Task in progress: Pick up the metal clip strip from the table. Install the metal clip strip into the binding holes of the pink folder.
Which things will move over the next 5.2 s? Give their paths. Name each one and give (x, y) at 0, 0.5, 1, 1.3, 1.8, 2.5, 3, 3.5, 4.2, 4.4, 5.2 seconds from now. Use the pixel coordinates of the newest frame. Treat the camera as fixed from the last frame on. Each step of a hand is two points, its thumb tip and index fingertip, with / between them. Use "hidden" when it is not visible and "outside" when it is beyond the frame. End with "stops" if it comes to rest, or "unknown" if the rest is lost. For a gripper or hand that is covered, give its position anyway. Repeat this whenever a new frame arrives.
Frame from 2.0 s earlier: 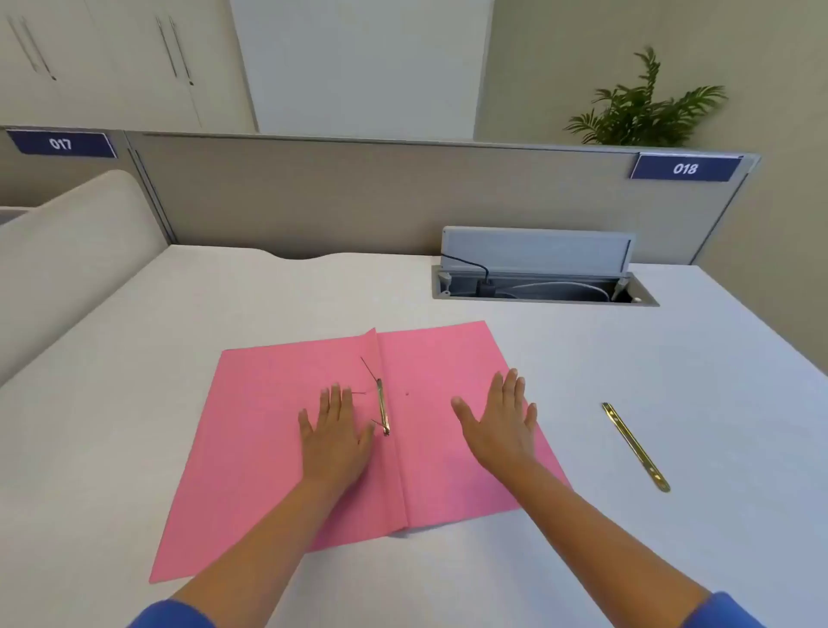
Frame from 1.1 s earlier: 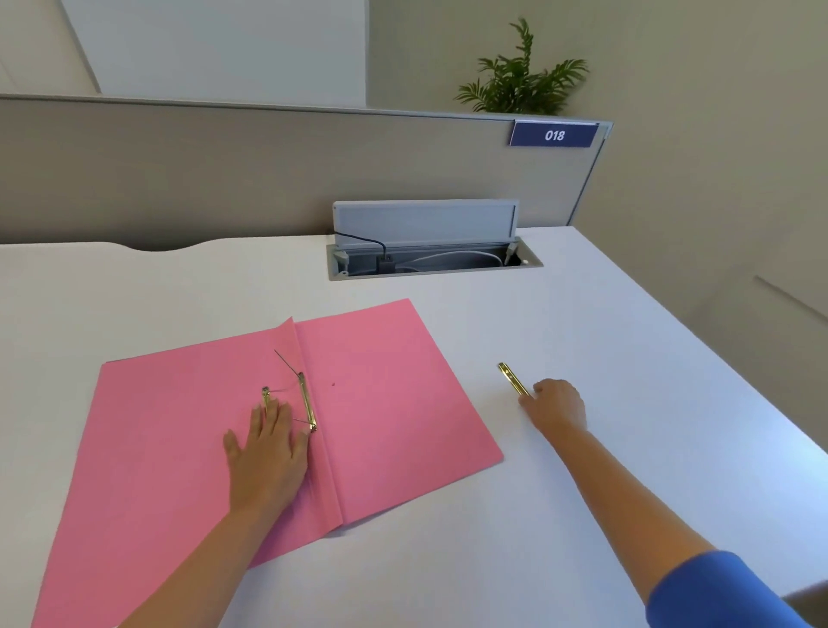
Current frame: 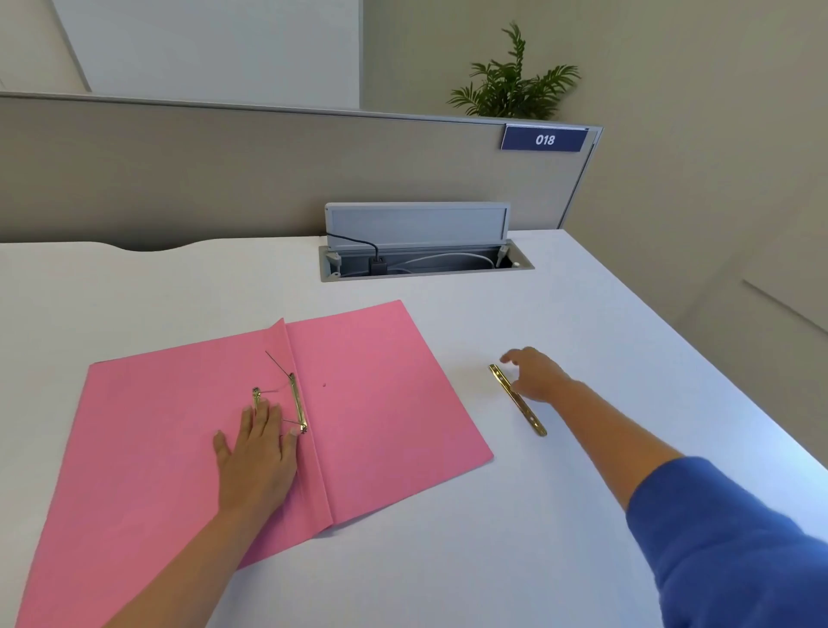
gold metal clip strip: (517, 400) (520, 399) (522, 402) (524, 401) (513, 387) (371, 364) (314, 392) (293, 393) (286, 395) (290, 397) (290, 404)
left hand: (288, 427)/(274, 401) (288, 427)/(274, 402) (288, 428)/(274, 403) (288, 428)/(273, 403) (288, 428)/(274, 402) (288, 437)/(277, 404) (298, 452)/(282, 418) (276, 385)/(277, 371) (292, 382)/(301, 377) (284, 389)/(285, 378) (311, 451)/(317, 435)
right hand: (518, 383)/(503, 360) (523, 407)/(494, 366) (525, 410)/(498, 365) (522, 406)/(503, 364) (499, 365)/(493, 353) (377, 349)/(369, 355) (323, 382)/(319, 377) (296, 385)/(294, 377) (292, 389)/(290, 385) (293, 392)/(291, 389) (293, 395)/(298, 397)

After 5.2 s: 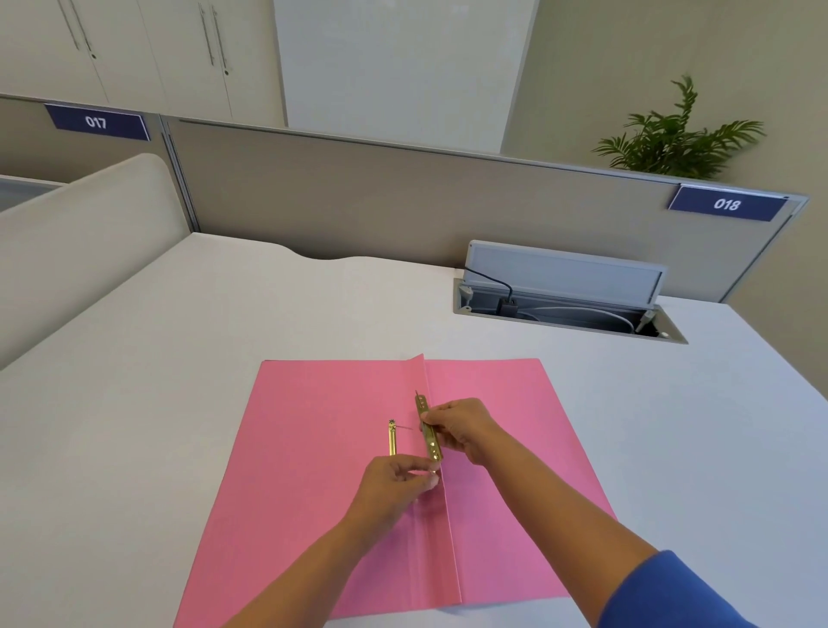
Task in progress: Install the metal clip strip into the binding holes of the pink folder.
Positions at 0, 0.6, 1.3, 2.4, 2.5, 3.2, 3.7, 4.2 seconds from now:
gold metal clip strip: (428, 431) (430, 430) (430, 435) (436, 463) stops
left hand: (434, 481)/(441, 467) (438, 463)/(452, 470) (434, 469)/(445, 468) (432, 481)/(431, 432) (432, 482)/(430, 433) (436, 477)/(432, 440) stops
right hand: (423, 420)/(425, 423) (421, 420)/(423, 421) (422, 426)/(425, 424) (433, 442)/(447, 437) (433, 444)/(448, 438) (440, 422)/(440, 420) (434, 419)/(434, 417) (431, 410)/(431, 409)

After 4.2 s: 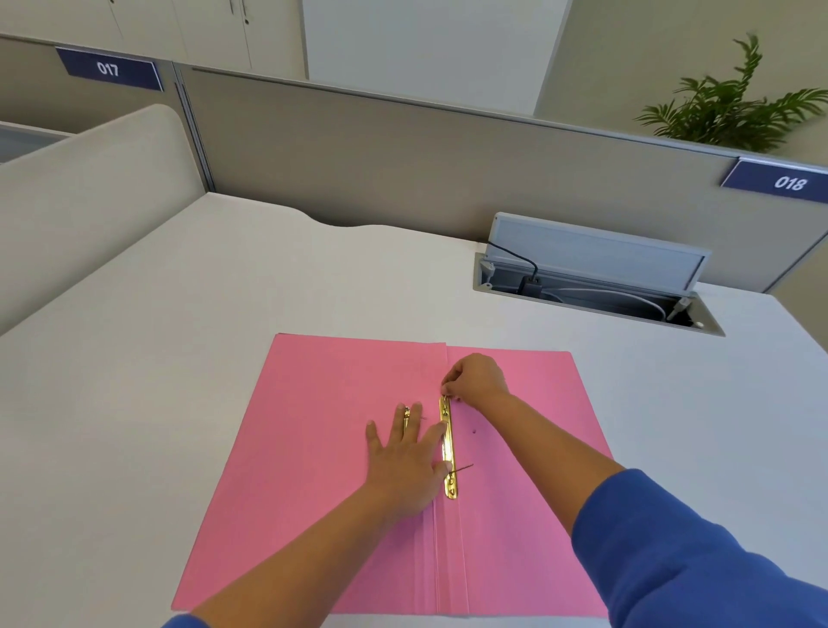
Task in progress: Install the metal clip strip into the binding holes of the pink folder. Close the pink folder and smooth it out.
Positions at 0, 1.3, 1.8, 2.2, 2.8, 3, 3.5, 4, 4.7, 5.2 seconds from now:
gold metal clip strip: (448, 447) (455, 470) (455, 470) (455, 469) (454, 474) (456, 475) (469, 458) (469, 458) (469, 458) hidden
pink folder: (435, 466) (435, 466) (435, 466) (435, 466) (435, 466) (435, 466) (435, 466) (431, 440) (454, 444) (541, 446)
left hand: (446, 458)/(442, 421) (447, 457)/(441, 420) (447, 459)/(442, 420) (447, 458)/(442, 420) (448, 460)/(441, 420) (448, 459)/(441, 420) (423, 432)/(428, 397) (285, 419)/(243, 414) (341, 277)/(380, 322) (486, 414)/(491, 428)
right hand: (444, 390)/(444, 389) (468, 470)/(458, 469) (470, 490)/(449, 480) (467, 494)/(450, 487) (475, 623)/(480, 573) (482, 623)/(481, 578) (479, 535)/(511, 466) (460, 514)/(502, 445) (502, 441)/(519, 428) (652, 407)/(606, 433)

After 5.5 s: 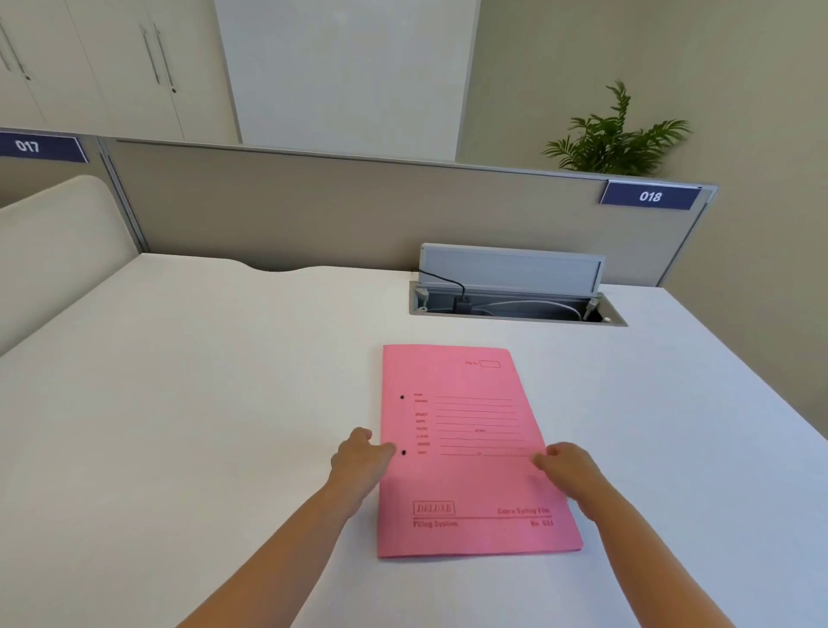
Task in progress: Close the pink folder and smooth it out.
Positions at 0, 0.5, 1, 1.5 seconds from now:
pink folder: (463, 444) (447, 443) (395, 383) (380, 380)
left hand: (390, 445)/(368, 432) (386, 462)/(400, 446) (329, 399)/(338, 385) (316, 394)/(316, 384)
right hand: (536, 455)/(538, 465) (523, 465)/(523, 469) (472, 415)/(463, 419) (445, 401)/(451, 395)

